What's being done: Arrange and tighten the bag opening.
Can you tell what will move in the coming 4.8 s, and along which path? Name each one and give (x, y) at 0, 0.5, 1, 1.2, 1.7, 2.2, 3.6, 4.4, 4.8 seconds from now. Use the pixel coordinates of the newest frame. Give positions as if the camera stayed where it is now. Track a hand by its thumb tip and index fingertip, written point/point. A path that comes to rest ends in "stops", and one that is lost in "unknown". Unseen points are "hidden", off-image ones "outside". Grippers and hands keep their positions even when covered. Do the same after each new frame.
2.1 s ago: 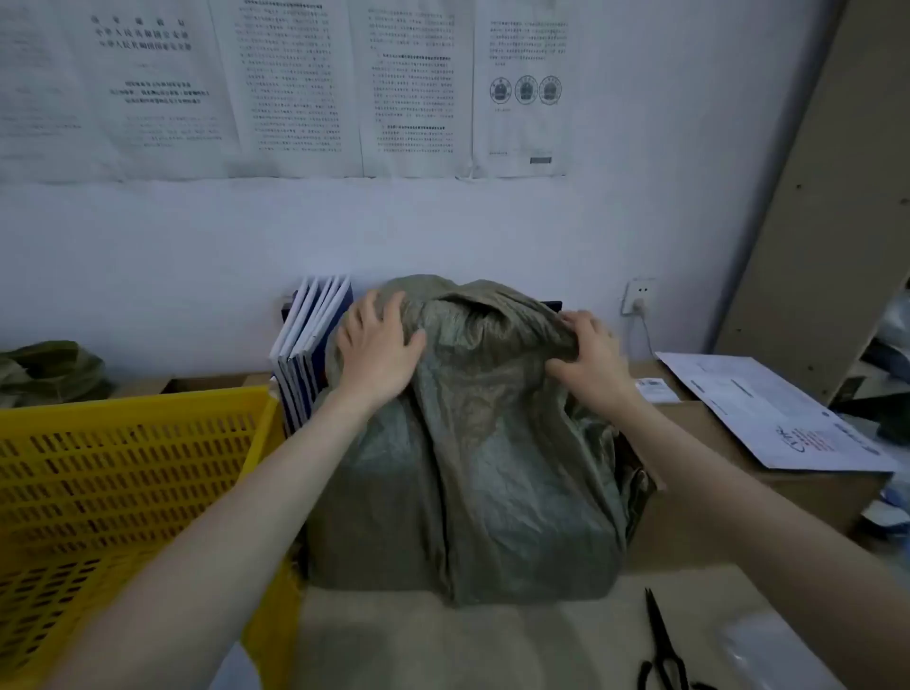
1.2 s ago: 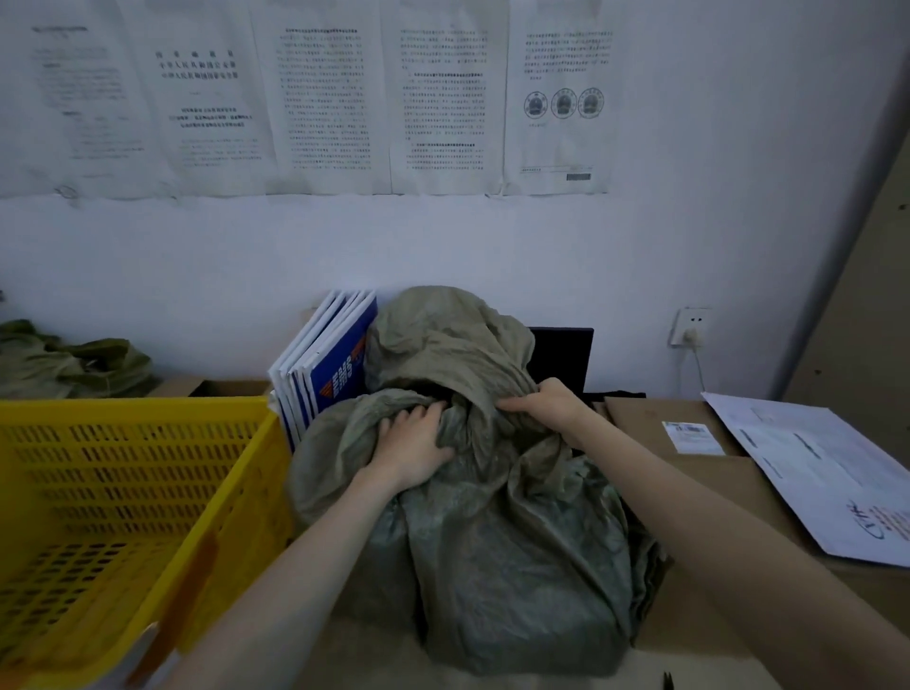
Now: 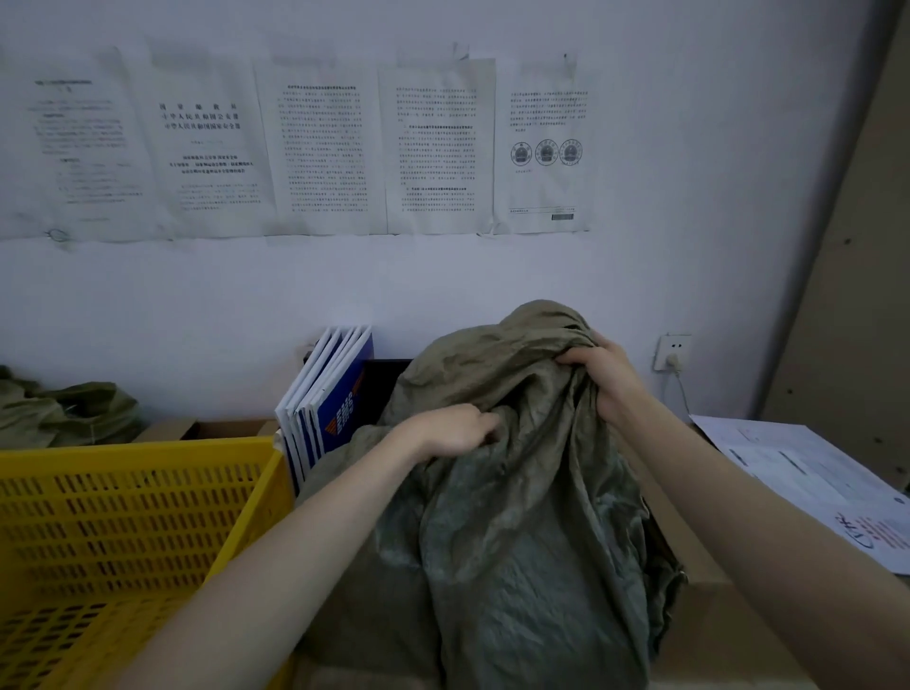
green woven sack: (495, 505) (510, 496) (484, 451) (470, 433) (480, 465) (468, 447) (504, 466) (512, 482) (510, 490)
left hand: (498, 416)/(483, 457) (511, 416)/(504, 423) (438, 258)/(434, 259) (455, 264)/(453, 259) (432, 242)/(455, 279) (475, 246)/(451, 206) (554, 416)/(527, 390) (538, 407)/(543, 386) (555, 441)/(544, 436)
right hand: (558, 362)/(552, 334) (592, 337)/(587, 313) (586, 348)/(584, 343) (568, 382)/(569, 381) (551, 366)/(544, 366) (539, 316)/(562, 298) (541, 276)/(540, 265) (581, 302)/(586, 297) (580, 316)/(588, 310)

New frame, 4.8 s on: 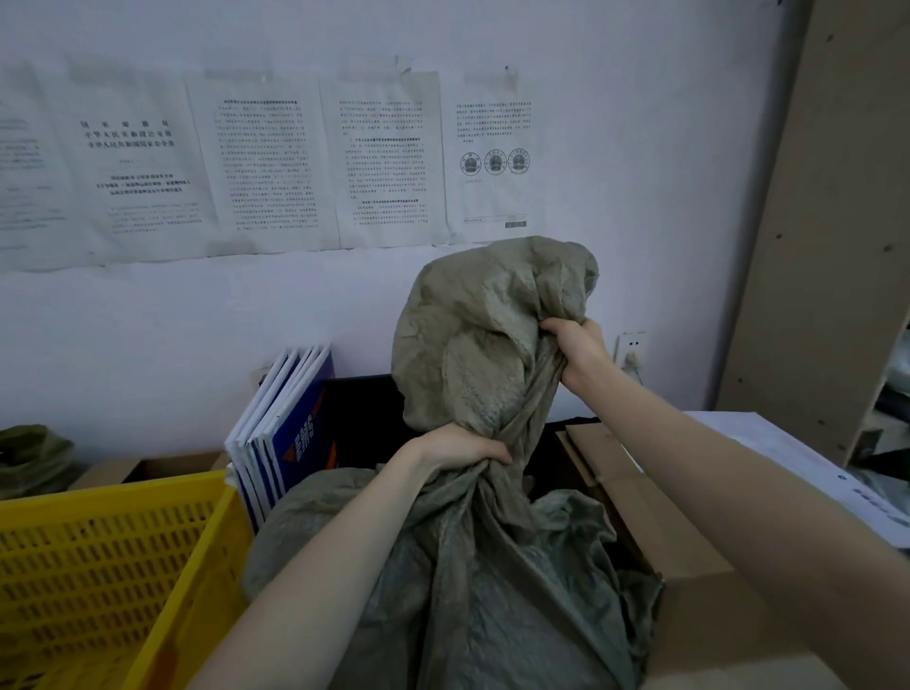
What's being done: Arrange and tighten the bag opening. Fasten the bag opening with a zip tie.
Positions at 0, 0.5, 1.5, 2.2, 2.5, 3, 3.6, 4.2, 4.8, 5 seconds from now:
green woven sack: (476, 505) (474, 504) (435, 523) (444, 554) (442, 553) (457, 554) (454, 553) (454, 549) (452, 557) (451, 558)
left hand: (518, 452)/(508, 447) (485, 423)/(482, 402) (471, 397)/(465, 409) (473, 446)/(464, 445) (441, 444)/(446, 450) (467, 488)/(458, 478) (477, 522)/(458, 495) (475, 528)/(458, 505) stops
right hand: (535, 324)/(543, 317) (534, 329)/(551, 324) (457, 481)/(450, 449) (461, 503)/(451, 462) (458, 512)/(462, 464) (612, 583)/(601, 567) outside outside outside outside

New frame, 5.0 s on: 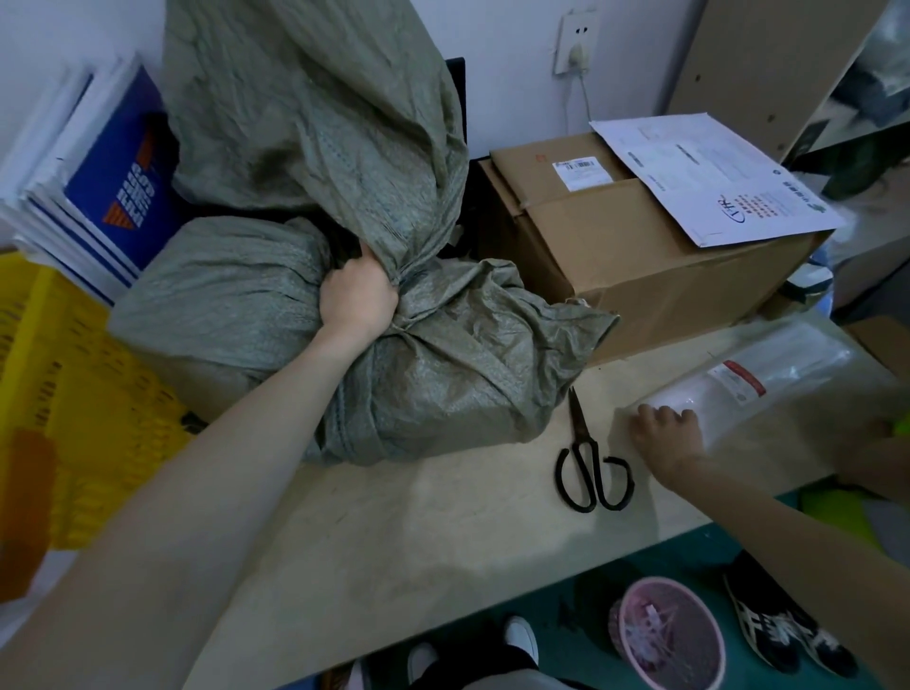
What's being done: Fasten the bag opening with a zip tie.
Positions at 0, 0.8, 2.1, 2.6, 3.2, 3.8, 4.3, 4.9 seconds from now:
green woven sack: (363, 306) (364, 307) (334, 303) (341, 304) (353, 308) (361, 282) (370, 282) (362, 280)
white zip tie: hidden (626, 389) (518, 189) (474, 163) (506, 153) (447, 136) (402, 141) (373, 133)
left hand: (388, 276)/(365, 253) (385, 277)/(362, 253) (355, 161)/(336, 140) (333, 170)/(309, 146) (341, 155)/(316, 139) (385, 107)/(346, 91) (396, 122)/(368, 80) (375, 120)/(337, 57)
right hand: (659, 443)/(641, 413) (597, 373)/(593, 374) (381, 166)/(393, 168) (411, 172)/(413, 175) (528, 147)/(509, 161) (436, 133)/(423, 136) (417, 141)/(407, 143) (391, 124)/(425, 138)

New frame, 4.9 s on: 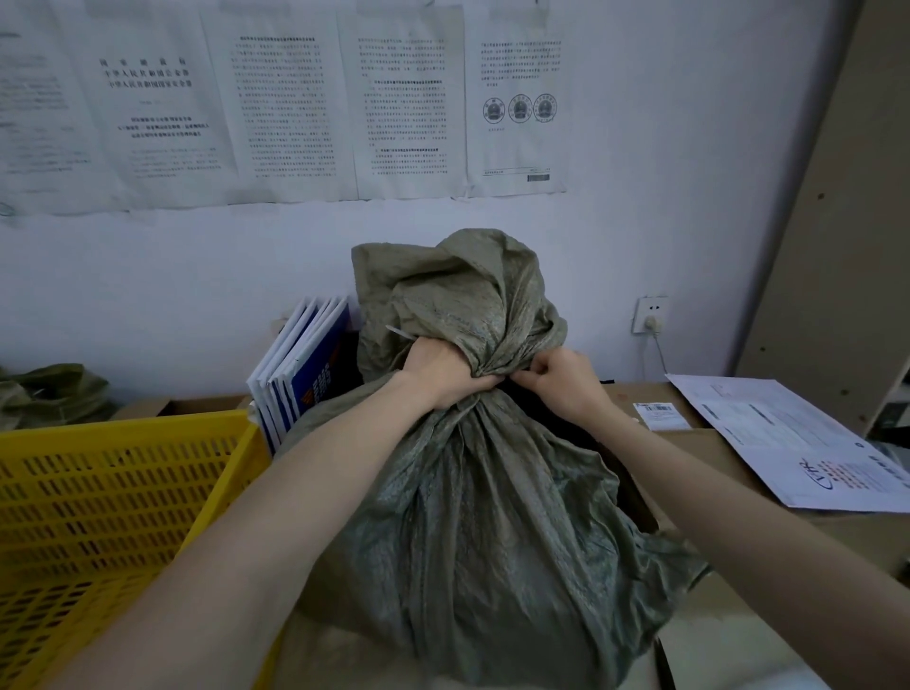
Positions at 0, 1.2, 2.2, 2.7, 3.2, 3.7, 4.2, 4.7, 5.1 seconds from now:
green woven sack: (483, 484) (473, 508) stops
white zip tie: (503, 377) (499, 367) (508, 378) (474, 368) (485, 381) (486, 383) (485, 392) stops
left hand: (507, 371)/(487, 329) (405, 368)/(408, 372) (438, 380)/(445, 392) (450, 380)/(454, 380) (463, 381)/(468, 385) (464, 383)/(468, 388) (471, 389)/(474, 391) stops
right hand: (517, 373)/(541, 387) (525, 356)/(521, 363) (533, 372)/(526, 374) (520, 377)/(518, 388) (516, 386)/(515, 393) (516, 387)/(515, 394) (499, 392)/(501, 400) (489, 401)/(490, 388) (489, 404)/(499, 402)

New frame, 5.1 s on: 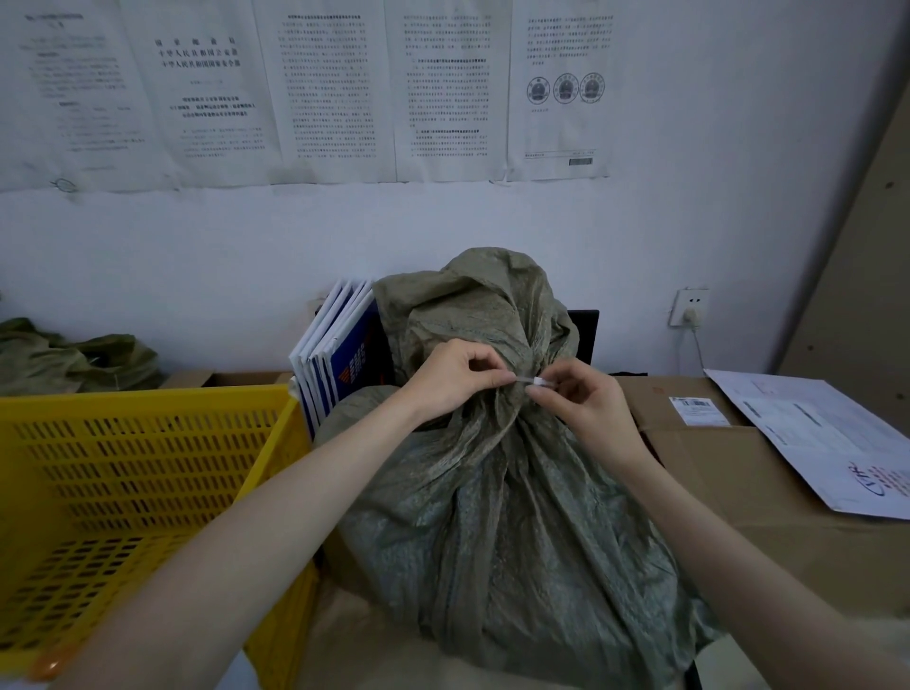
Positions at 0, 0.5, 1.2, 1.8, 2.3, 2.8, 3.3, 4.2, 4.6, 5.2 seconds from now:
green woven sack: (508, 491) (508, 491) (504, 490) (500, 464) (496, 456) (497, 471) (513, 482) stops
white zip tie: (526, 380) (531, 370) (524, 404) (538, 404) (527, 391) (542, 375) (572, 368) (560, 367) stops
left hand: (516, 374)/(511, 380) (524, 369)/(519, 376) (488, 386)/(547, 388) (491, 307)/(511, 316) (499, 292)/(507, 303) (457, 355)/(480, 333) (560, 357)/(560, 369) (546, 355)/(537, 378) stops
right hand: (528, 388)/(538, 387) (541, 370)/(535, 372) (554, 397)/(548, 409) (566, 411)/(558, 420) (548, 395)/(547, 411) (571, 364)/(565, 379) (590, 356)/(584, 365) (585, 368)/(583, 366) stops

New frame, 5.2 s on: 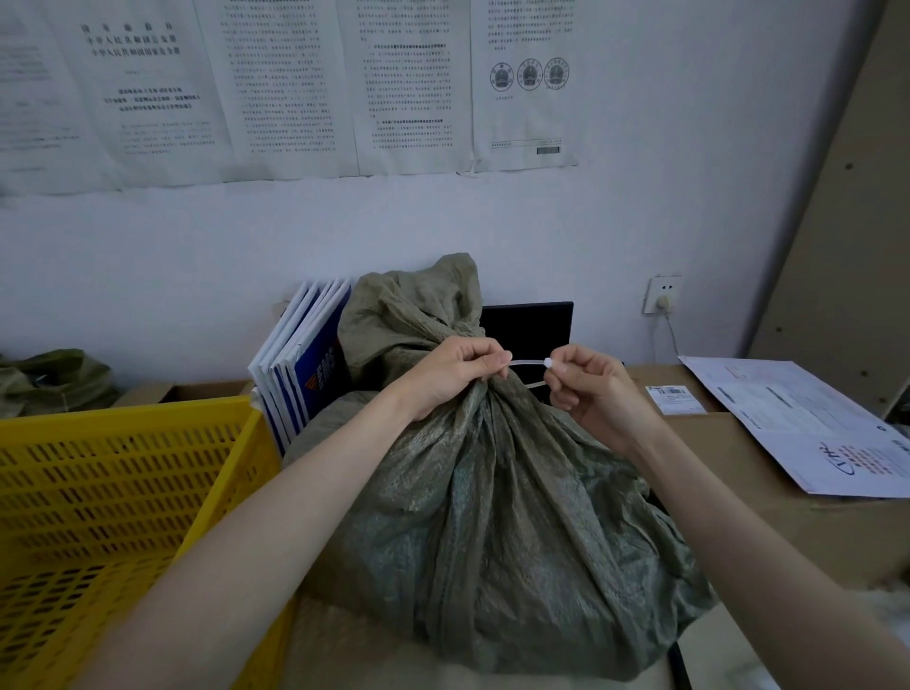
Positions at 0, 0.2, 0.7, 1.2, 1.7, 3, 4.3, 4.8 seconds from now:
white zip tie: (529, 364) (531, 366) (531, 368) (529, 366) (529, 364) (528, 410) (549, 389) (404, 415)
left hand: (512, 352)/(508, 376) (513, 357)/(507, 378) (512, 360)/(510, 376) (515, 360)/(513, 376) (519, 355)/(516, 376) (473, 427)/(468, 428) (474, 412)/(467, 413) (458, 419)/(461, 423)
right hand: (554, 368)/(553, 369) (553, 367)/(552, 366) (551, 364)/(550, 363) (544, 365)/(545, 359) (541, 367)/(553, 364) (593, 388)/(589, 398) (539, 374)/(523, 404) (534, 465)/(531, 446)

